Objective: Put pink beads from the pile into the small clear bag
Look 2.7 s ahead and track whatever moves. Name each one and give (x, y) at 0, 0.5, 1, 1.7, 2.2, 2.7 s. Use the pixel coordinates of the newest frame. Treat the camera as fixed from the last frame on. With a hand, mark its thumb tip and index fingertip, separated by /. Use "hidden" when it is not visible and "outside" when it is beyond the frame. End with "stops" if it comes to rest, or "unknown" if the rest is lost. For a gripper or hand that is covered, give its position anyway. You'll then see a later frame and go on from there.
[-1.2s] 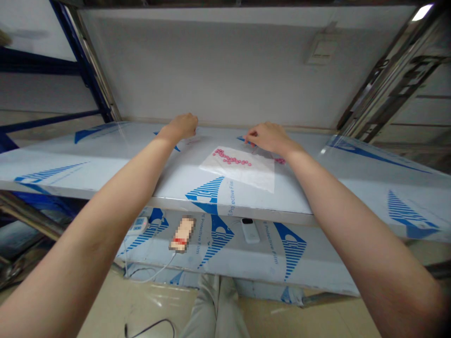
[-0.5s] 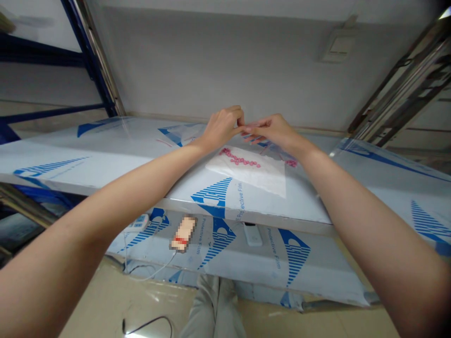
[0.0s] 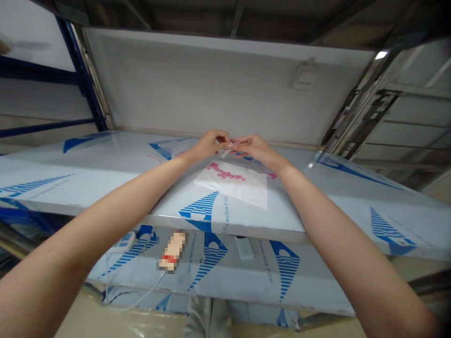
small clear plastic bag: (228, 151) (229, 146) (231, 148) (236, 146) (217, 132) (217, 136)
left hand: (233, 147)/(227, 149) (230, 142)/(231, 146) (228, 144)/(227, 147) (239, 156)/(243, 135) (222, 137)/(220, 123) (226, 142)/(222, 127)
right hand: (228, 147)/(225, 147) (227, 140)/(225, 147) (237, 145)/(233, 151) (237, 140)/(233, 137) (233, 149)/(228, 146) (221, 163)/(219, 163)

